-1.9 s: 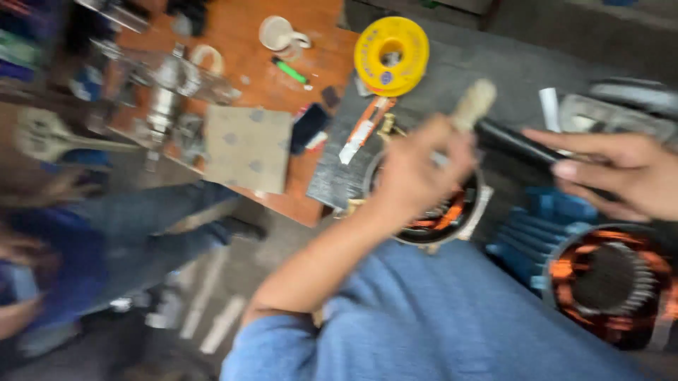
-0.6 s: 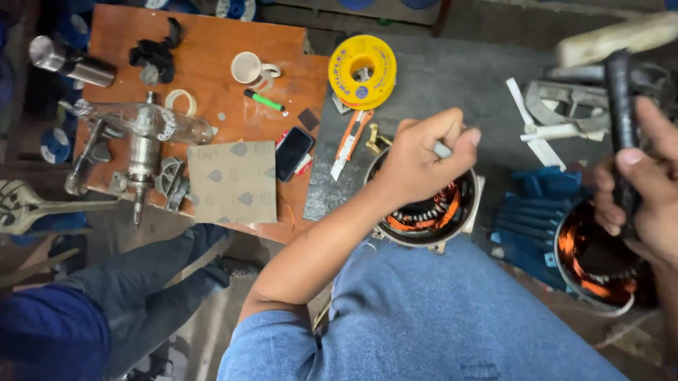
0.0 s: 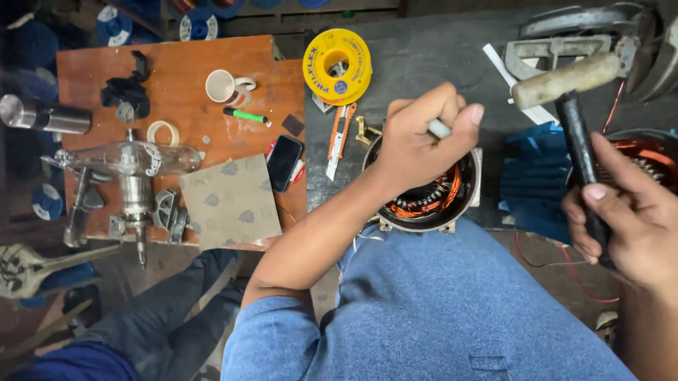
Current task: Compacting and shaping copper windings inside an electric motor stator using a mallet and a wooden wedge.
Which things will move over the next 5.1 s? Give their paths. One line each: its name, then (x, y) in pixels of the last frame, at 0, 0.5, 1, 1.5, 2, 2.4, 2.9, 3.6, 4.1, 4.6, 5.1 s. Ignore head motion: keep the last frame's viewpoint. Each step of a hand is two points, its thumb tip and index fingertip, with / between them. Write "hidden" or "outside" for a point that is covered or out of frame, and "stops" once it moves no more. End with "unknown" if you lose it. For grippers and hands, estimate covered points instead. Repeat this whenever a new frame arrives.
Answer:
mallet with pale head and black handle: (572, 122) (588, 140) (571, 143) (661, 176) (605, 189) (585, 194) (620, 248) (601, 290) (554, 265) (564, 185) (575, 163)
pale flat wedge stick: (439, 130) (462, 141) (452, 132) (487, 163) (484, 153) (495, 171) (493, 194) (495, 200) (425, 144) (281, 213) (404, 174)
left hand: (479, 113)/(438, 137) (498, 130)/(460, 144) (492, 117)/(454, 140) (528, 159)/(487, 164) (527, 154)/(488, 166) (534, 176)/(494, 169) (529, 212)/(493, 199) (532, 219)/(493, 204) (476, 151)/(440, 169) (289, 236)/(265, 181) (409, 205)/(391, 151)
right hand: (593, 193)/(602, 133) (590, 207)/(608, 153) (570, 211)/(592, 156) (610, 227)/(668, 202) (580, 252)/(619, 206) (520, 275)/(502, 313) (571, 290)/(619, 265) (544, 320)/(599, 307) (516, 311)/(563, 283) (540, 253)/(581, 208) (563, 231)/(593, 183)

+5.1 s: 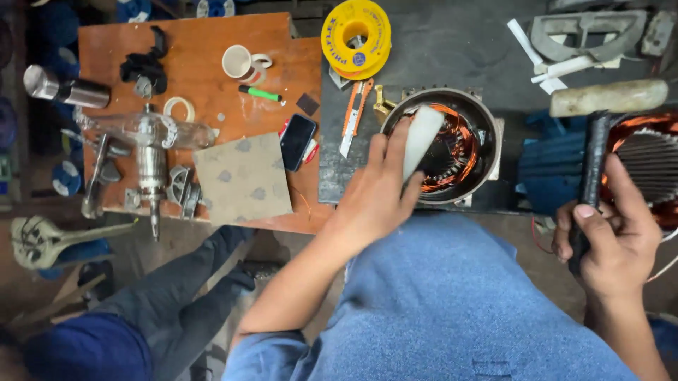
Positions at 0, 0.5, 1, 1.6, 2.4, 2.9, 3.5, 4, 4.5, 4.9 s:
mallet with pale head and black handle: (597, 138) (585, 129) (511, 95) (513, 98) (608, 54) (619, 53) (603, 59) (570, 69) (531, 62) (586, 47)
pale flat wedge stick: (418, 143) (436, 121) (441, 118) (437, 124) (441, 145) (398, 31) (440, 70) (510, 77) (449, 87) (455, 83)
left hand: (422, 175)/(406, 119) (441, 146)/(415, 112) (425, 155)/(420, 114) (444, 154)/(419, 118) (433, 151)/(444, 108) (486, 63)/(413, 62) (477, 77)/(451, 71) (525, 81)/(538, 75) (452, 88)/(469, 95) (462, 76)/(480, 91)
right hand: (581, 208)/(616, 158) (593, 202)/(614, 142) (546, 169)/(545, 122) (550, 167)/(550, 122) (617, 132)/(635, 78) (621, 133)/(645, 80) (612, 138)/(632, 82) (597, 141)/(602, 88) (567, 135)/(554, 87) (625, 120)/(617, 60)

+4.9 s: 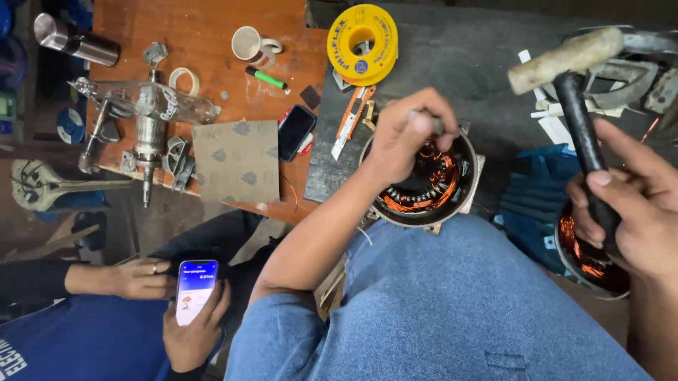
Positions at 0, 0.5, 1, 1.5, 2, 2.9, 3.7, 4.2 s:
mallet with pale head and black handle: (573, 101) (499, 140) (575, 173) (503, 179) (563, 201) (516, 158) (469, 162) (515, 136)
pale flat wedge stick: (426, 123) (426, 119) (442, 131) (448, 138) (406, 147) (434, 161) (438, 164) (418, 146)
left hand: (429, 120)/(452, 132) (453, 115)/(451, 144) (483, 152)/(458, 150) (490, 152)/(448, 150) (424, 107)/(409, 99) (428, 188)/(429, 146) (433, 191)/(427, 152) (408, 175)/(402, 142)
right hand: (595, 180)/(599, 119) (526, 209)/(523, 157) (564, 248)/(593, 199) (497, 252)/(514, 206) (541, 270)/(574, 226) (521, 229)/(542, 181) (482, 230)/(489, 186) (499, 217)/(522, 180)

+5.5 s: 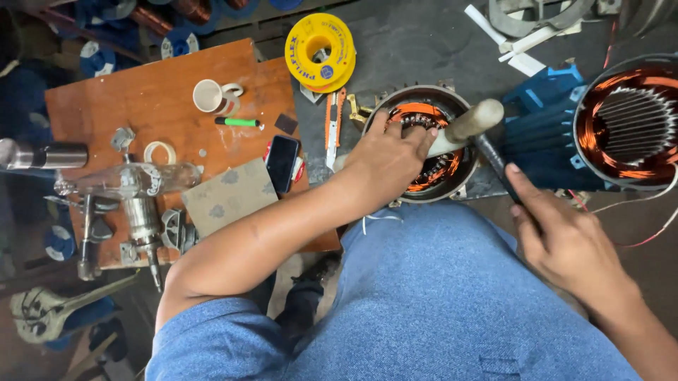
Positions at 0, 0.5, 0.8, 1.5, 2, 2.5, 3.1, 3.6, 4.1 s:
mallet with pale head and black handle: (486, 146) (485, 152) (588, 151) (492, 184) (490, 181) (595, 166) (553, 128) (510, 110) (474, 94)
pale flat wedge stick: (429, 146) (434, 147) (431, 146) (419, 151) (416, 147) (427, 145) (389, 96) (527, 83) (529, 71)
left hand: (404, 157)/(433, 128) (407, 157)/(437, 129) (412, 163)/(441, 131) (403, 149)/(432, 147) (399, 155)/(429, 142) (403, 152)/(434, 135) (371, 135)/(387, 72) (523, 130)/(523, 52) (441, 144)/(466, 129)
right hand: (521, 218)/(515, 169) (512, 219)/(510, 174) (569, 223)/(604, 185) (517, 245)/(511, 210) (506, 238)/(511, 208) (565, 232)/(604, 204) (535, 191)/(559, 157) (499, 166)/(531, 97) (506, 80)/(500, 65)

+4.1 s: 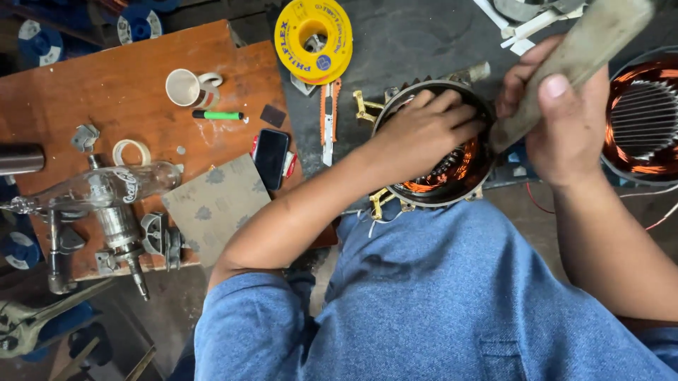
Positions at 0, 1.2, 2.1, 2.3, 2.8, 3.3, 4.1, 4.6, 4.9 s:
mallet with pale head and black handle: (477, 76) (477, 76) (477, 76) (477, 76) (477, 76) (477, 76) (469, 98) (541, 112) (573, 136)
pale flat wedge stick: (570, 69) (519, 103) (607, 115) (579, 99) (513, 151) (599, 195) (425, 161) (418, 153) (417, 150)
left hand: (455, 142)/(481, 125) (458, 176)/(470, 154) (463, 167)/(456, 140) (462, 170)/(462, 141) (338, 172)/(358, 156) (377, 140)/(367, 137) (413, 200)/(424, 164) (404, 192)/(411, 158) (406, 201)/(412, 157)
right hand: (549, 81)/(530, 60) (466, 112)/(493, 116) (674, 38)/(654, 78) (537, 71)/(550, 69) (490, 135)/(498, 134) (645, 160)/(572, 185) (471, 156)/(473, 119) (547, 177)/(566, 131) (559, 195)/(567, 166)

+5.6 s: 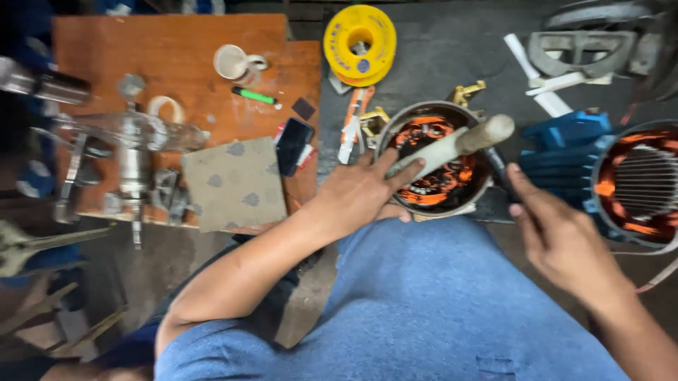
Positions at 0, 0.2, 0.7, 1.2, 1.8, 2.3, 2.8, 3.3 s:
mallet with pale head and black handle: (495, 157) (537, 148) (549, 140) (518, 98) (542, 61) (528, 76) (510, 95) (514, 92)
pale flat wedge stick: (426, 159) (425, 158) (418, 161) (439, 155) (372, 198) (470, 168) (435, 155) (427, 154)
left hand: (407, 219)/(422, 162) (404, 200)/(419, 164) (411, 212)/(409, 153) (431, 211)/(429, 164) (362, 235)/(338, 201) (454, 219)/(436, 185) (429, 205)/(434, 164) (421, 207)/(424, 168)
right hand: (515, 214)/(513, 169) (546, 208)/(557, 162) (559, 198)/(574, 150) (559, 142)/(541, 96) (576, 112)/(563, 61) (563, 120)/(547, 74) (553, 136)/(532, 93) (545, 142)/(543, 99)

